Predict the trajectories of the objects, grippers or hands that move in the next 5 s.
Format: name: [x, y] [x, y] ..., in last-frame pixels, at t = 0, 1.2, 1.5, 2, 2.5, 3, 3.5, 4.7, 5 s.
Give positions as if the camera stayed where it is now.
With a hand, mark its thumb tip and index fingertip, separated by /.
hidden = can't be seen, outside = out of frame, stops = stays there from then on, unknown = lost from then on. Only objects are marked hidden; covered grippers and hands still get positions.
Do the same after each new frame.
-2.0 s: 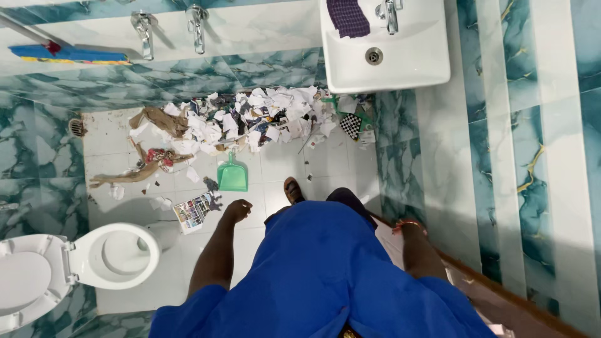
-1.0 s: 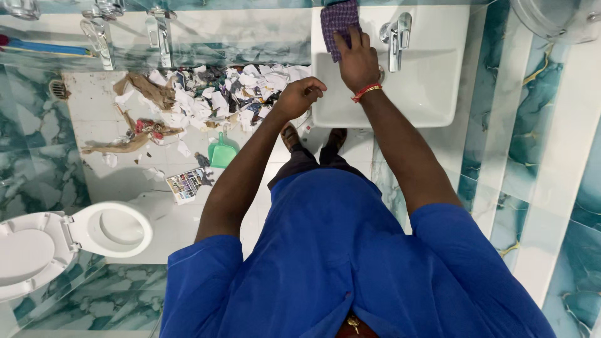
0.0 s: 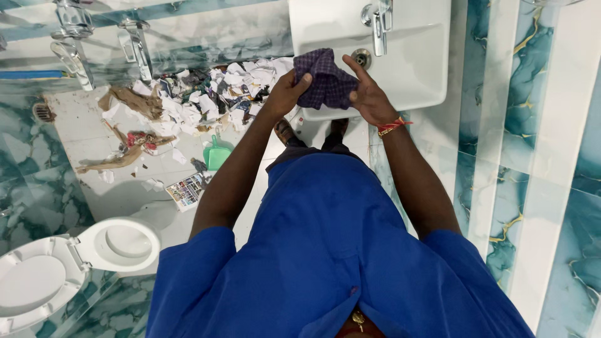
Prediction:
purple checkered cloth: [325, 80] [362, 84] [349, 105] [344, 97] [344, 99] [353, 102] [393, 100] [415, 95] [387, 98]
left hand: [311, 77]/[315, 76] [323, 96]/[338, 87] [333, 137]/[339, 124] [334, 121]/[335, 99] [339, 133]/[336, 101] [350, 125]/[345, 104] [400, 122]/[392, 99] [410, 121]/[410, 98] [380, 123]/[383, 100]
right hand: [345, 95]/[346, 58] [384, 90]/[382, 84] [368, 134]/[366, 122] [339, 125]/[343, 99] [345, 128]/[345, 100] [350, 127]/[352, 103] [398, 125]/[400, 98] [417, 122]/[419, 96] [387, 124]/[389, 99]

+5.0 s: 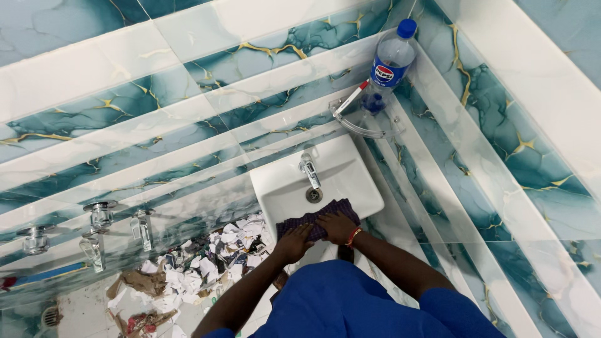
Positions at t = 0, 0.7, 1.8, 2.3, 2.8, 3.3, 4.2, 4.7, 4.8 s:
purple checkered cloth: [317, 221] [329, 219] [302, 225] [300, 201] [298, 226] [287, 205] [283, 223] [265, 208] [267, 214]
left hand: [313, 243]/[311, 224] [326, 241]/[324, 221] [299, 236]/[297, 227] [298, 215]/[296, 199] [291, 244]/[288, 230] [278, 213]/[279, 204] [272, 231]/[272, 218] [259, 208]/[238, 193] [262, 215]/[240, 201]
right hand: [323, 242]/[317, 221] [336, 237]/[329, 218] [307, 233]/[306, 225] [303, 218]/[300, 203] [306, 243]/[303, 228] [280, 223]/[283, 207] [280, 242]/[281, 227] [260, 234]/[264, 212] [266, 245]/[268, 224]

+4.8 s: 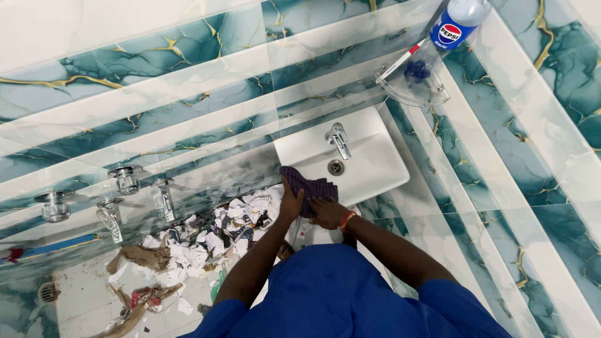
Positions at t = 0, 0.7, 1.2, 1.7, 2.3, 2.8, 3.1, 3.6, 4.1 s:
purple checkered cloth: [309, 189] [302, 179] [341, 201] [352, 187] [373, 191] [370, 172] [367, 193] [357, 182] [352, 192]
left hand: [304, 190]/[280, 174] [298, 183]/[278, 171] [340, 213]/[334, 199] [354, 217]/[343, 190] [375, 213]/[368, 193] [371, 186]/[367, 176] [363, 210]/[359, 193] [354, 196]/[350, 187] [347, 207]/[342, 196]
right hand: [308, 220]/[309, 199] [298, 204]/[301, 186] [361, 219]/[358, 203] [356, 220]/[348, 190] [378, 204]/[375, 191] [369, 188]/[366, 180] [371, 207]/[368, 194] [355, 193]/[353, 185] [352, 204]/[350, 194]

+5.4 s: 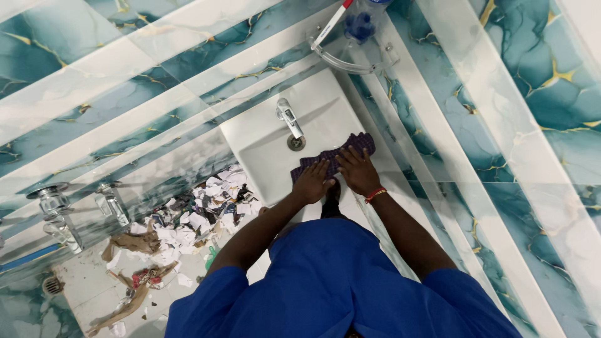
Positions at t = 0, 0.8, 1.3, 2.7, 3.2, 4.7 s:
purple checkered cloth: [332, 159] [348, 109] [347, 147] [211, 147] [224, 131] [245, 186]
left hand: [334, 182]/[326, 161] [359, 131]/[350, 110] [341, 169]/[334, 151] [212, 177]/[203, 153] [224, 167]/[213, 146] [244, 207]/[243, 192]
right hand: [339, 170]/[337, 156] [357, 109]/[361, 85] [350, 158]/[349, 146] [225, 168]/[218, 147] [223, 163]/[219, 139] [261, 212]/[250, 190]

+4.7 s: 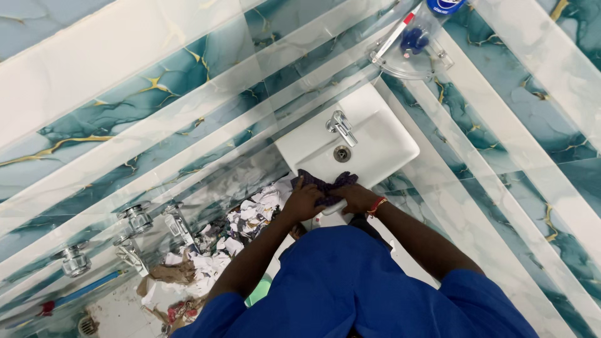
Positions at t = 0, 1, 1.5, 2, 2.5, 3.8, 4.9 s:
purple checkered cloth: [325, 189] [391, 184] [388, 178] [360, 187] [339, 182] [343, 176] [378, 188]
left hand: [324, 209]/[322, 195] [381, 192]/[373, 165] [367, 179]/[364, 170] [349, 205]/[327, 193] [325, 186]/[301, 177] [343, 195]/[346, 184] [396, 205]/[383, 184]
right hand: [342, 214]/[330, 193] [404, 173]/[402, 175] [403, 166]/[395, 164] [369, 208]/[360, 192] [330, 215]/[326, 184] [344, 217]/[343, 193] [395, 209]/[383, 180]

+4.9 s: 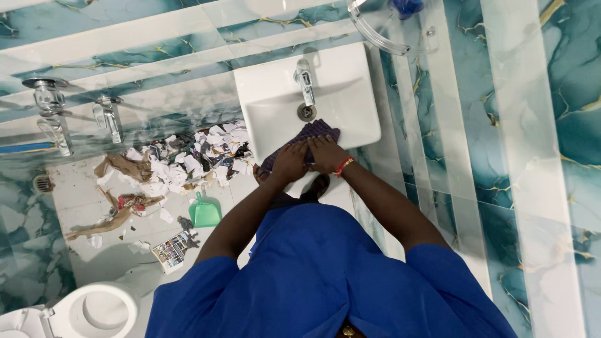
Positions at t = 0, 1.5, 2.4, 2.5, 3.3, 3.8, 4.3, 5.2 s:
purple checkered cloth: [300, 144] [286, 142] [351, 128] [360, 116] [357, 115] [342, 115] [349, 140] [361, 50]
left hand: [310, 166]/[307, 141] [281, 155]/[284, 140] [348, 145]/[350, 131] [356, 135]/[359, 124] [363, 133]/[360, 120] [349, 124]/[347, 111] [326, 145]/[341, 135] [350, 73]/[348, 45]
right hand: [309, 170]/[310, 138] [284, 154]/[293, 146] [354, 141]/[360, 128] [361, 134]/[368, 121] [366, 132]/[370, 125] [350, 122]/[353, 109] [356, 139]/[354, 127] [362, 82]/[361, 50]

